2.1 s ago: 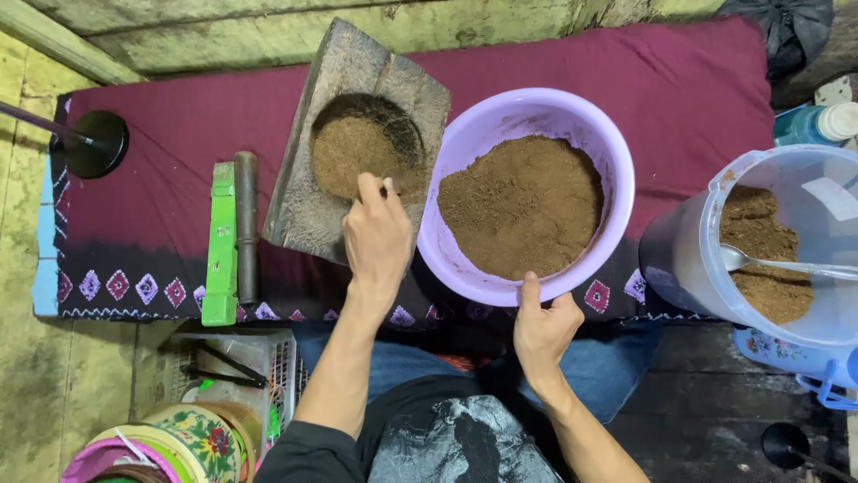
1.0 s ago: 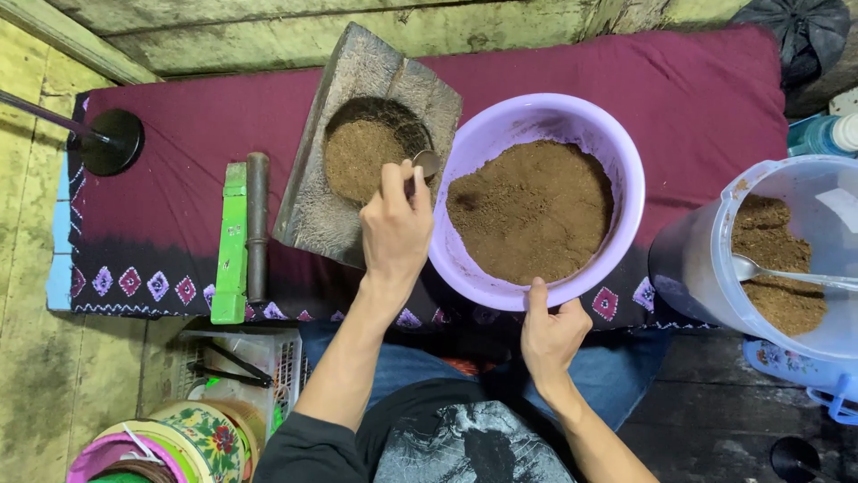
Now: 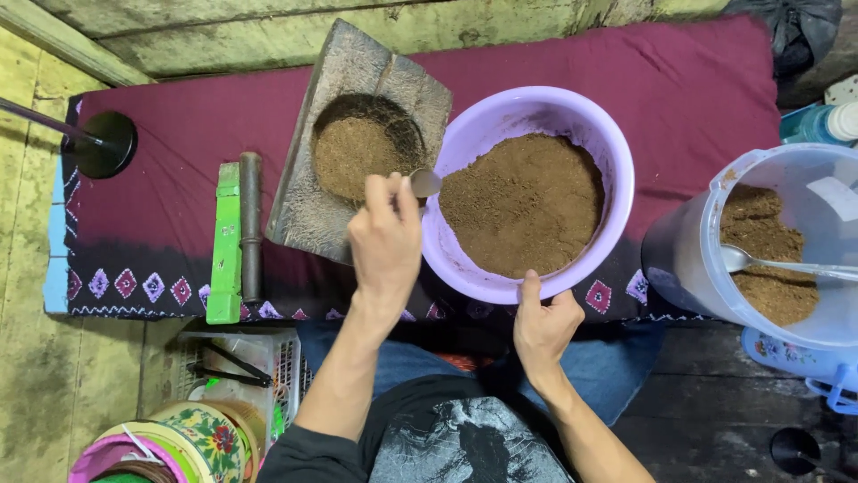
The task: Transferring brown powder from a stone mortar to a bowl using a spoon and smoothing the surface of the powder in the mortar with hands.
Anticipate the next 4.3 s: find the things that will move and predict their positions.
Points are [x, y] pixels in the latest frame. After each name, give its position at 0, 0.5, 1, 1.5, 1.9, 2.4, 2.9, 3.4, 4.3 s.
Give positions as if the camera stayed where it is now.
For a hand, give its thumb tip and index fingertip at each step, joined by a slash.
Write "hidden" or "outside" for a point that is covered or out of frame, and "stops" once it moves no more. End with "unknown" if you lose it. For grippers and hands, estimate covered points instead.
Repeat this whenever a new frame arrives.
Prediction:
small metal spoon: [414, 186] [379, 210] [393, 182] [392, 189] [375, 179] [381, 186] [387, 178] [394, 167] [407, 170]
left hand: [406, 183]/[400, 189] [369, 203]/[365, 209] [382, 180]/[378, 181] [393, 186]/[393, 190] [365, 175]/[365, 183] [374, 191]/[376, 196] [375, 173]/[379, 179] [386, 165]/[392, 169] [399, 170]/[398, 174]

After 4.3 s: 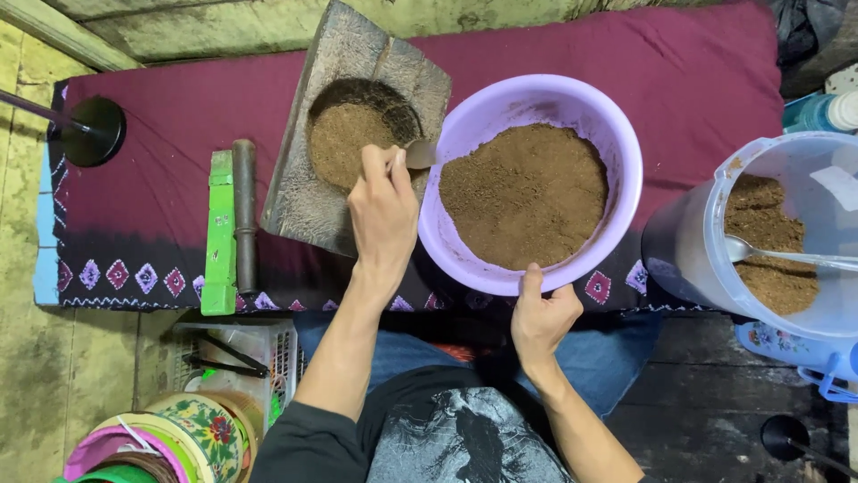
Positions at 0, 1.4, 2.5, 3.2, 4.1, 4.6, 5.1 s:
small metal spoon: [406, 157] [396, 166] [364, 168] [372, 165] [380, 160] [363, 151] [375, 148]
left hand: [398, 157]/[396, 161] [384, 162]/[380, 170] [351, 159]/[349, 167] [358, 155]/[357, 163] [368, 148]/[370, 154] [354, 139]/[351, 147] [359, 141]/[354, 147]

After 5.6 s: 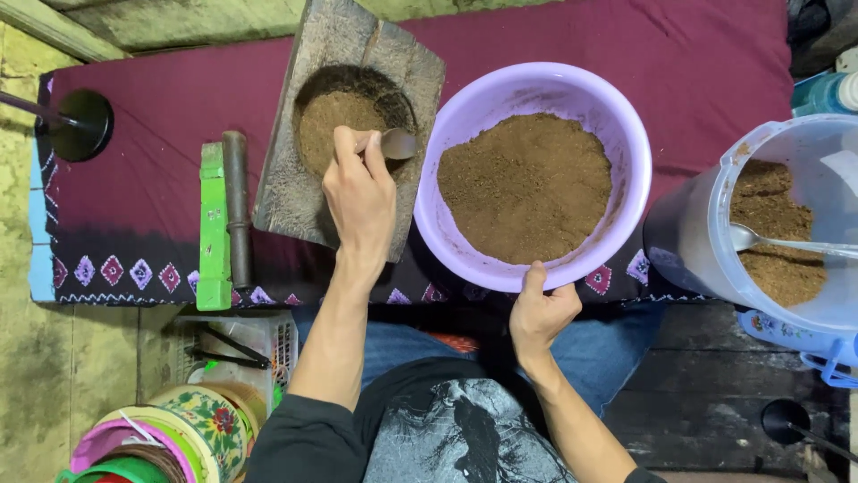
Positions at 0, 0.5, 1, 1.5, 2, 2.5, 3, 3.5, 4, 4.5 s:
small metal spoon: [383, 145] [377, 179] [360, 208] [354, 196] [464, 249] [501, 123] [474, 107] [469, 102] [465, 113] [492, 124]
left hand: [375, 138]/[370, 143] [365, 171]/[362, 177] [343, 210]/[344, 212] [343, 197]/[337, 199] [463, 263]/[468, 257] [453, 265]/[435, 250] [458, 251]/[426, 225] [464, 254]/[432, 226] [463, 254]/[431, 228] [470, 259]/[433, 231]
right hand: [537, 266]/[533, 284] [537, 266]/[532, 283] [555, 267]/[551, 281] [587, 289]/[612, 301] [472, 222]/[465, 233] [508, 142]/[502, 134] [490, 107]/[487, 111] [488, 99]/[483, 101] [493, 115]/[485, 112] [508, 124]/[495, 129]

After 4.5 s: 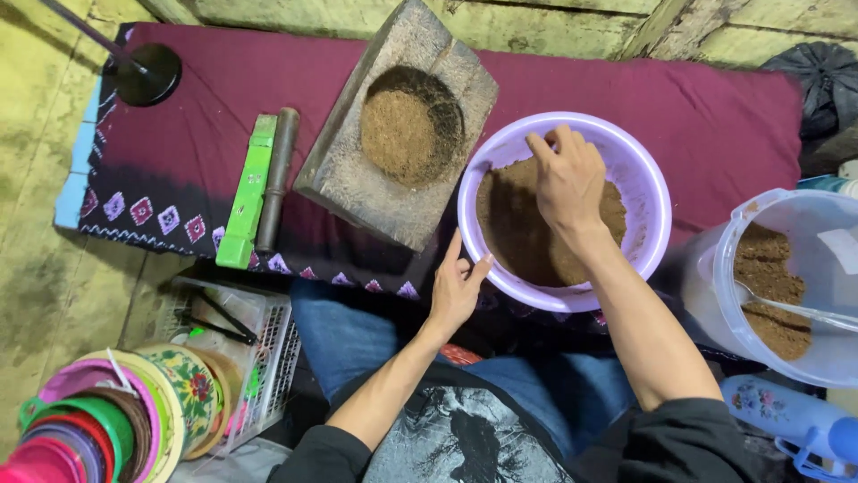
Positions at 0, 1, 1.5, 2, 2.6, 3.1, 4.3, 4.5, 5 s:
small metal spoon: [534, 142] [523, 139] [539, 135] [550, 134] [539, 130] [439, 91] [405, 77] [410, 90] [402, 87]
left hand: [487, 260]/[455, 230] [450, 275]/[439, 242] [466, 255]/[475, 251] [471, 248]/[472, 246] [474, 256]/[474, 270] [422, 305]/[448, 282] [359, 126]/[332, 91] [361, 126]/[332, 93] [359, 124]/[331, 98]
right hand: [547, 145]/[535, 147] [539, 159]/[536, 149] [552, 153]/[542, 138] [561, 153]/[551, 133] [554, 153]/[541, 133] [464, 103]/[451, 81] [440, 87]/[419, 67] [448, 99]/[423, 78] [431, 96]/[415, 78]

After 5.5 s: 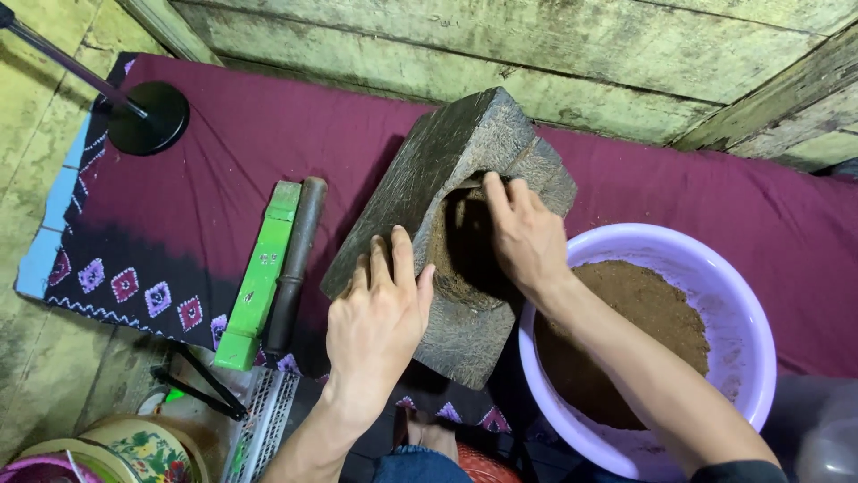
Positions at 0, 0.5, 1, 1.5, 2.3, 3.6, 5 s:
small metal spoon: [476, 184] [471, 196] [480, 212] [473, 235] [449, 223] [474, 251] [456, 200]
right hand: [505, 207]/[490, 179] [497, 216]/[482, 192] [509, 223]/[490, 201] [509, 240]/[480, 218] [477, 233]/[457, 217] [513, 256]/[487, 244] [483, 214]/[469, 196]

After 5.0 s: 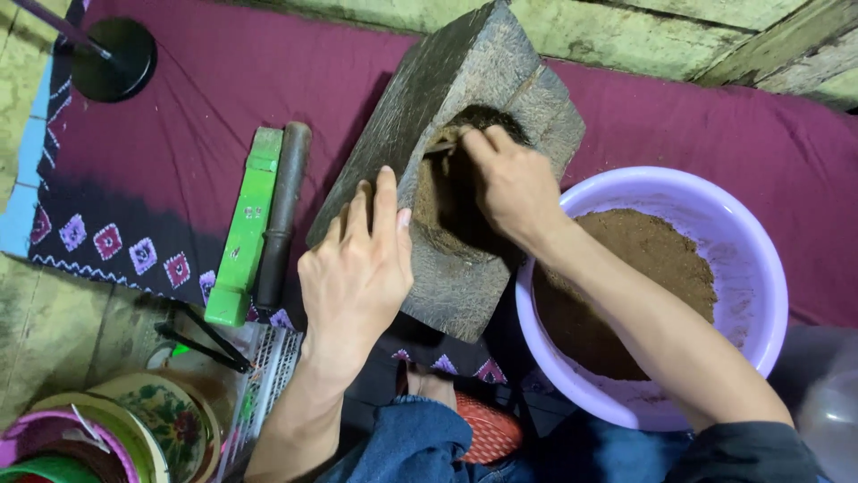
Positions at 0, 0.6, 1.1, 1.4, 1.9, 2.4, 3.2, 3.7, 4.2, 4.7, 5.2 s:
small metal spoon: [450, 144] [453, 134] [467, 196] [442, 159] [474, 136] [464, 186] [437, 151] [459, 149] [466, 205] [446, 208] [436, 177]
right hand: [480, 159]/[464, 139] [488, 158]/[470, 134] [505, 204]/[478, 185] [477, 169]/[455, 152] [506, 158]/[497, 147] [500, 192]/[480, 178] [477, 162]/[453, 151] [495, 164]/[483, 153] [505, 207]/[483, 194] [484, 212]/[462, 198] [478, 179]/[447, 169]

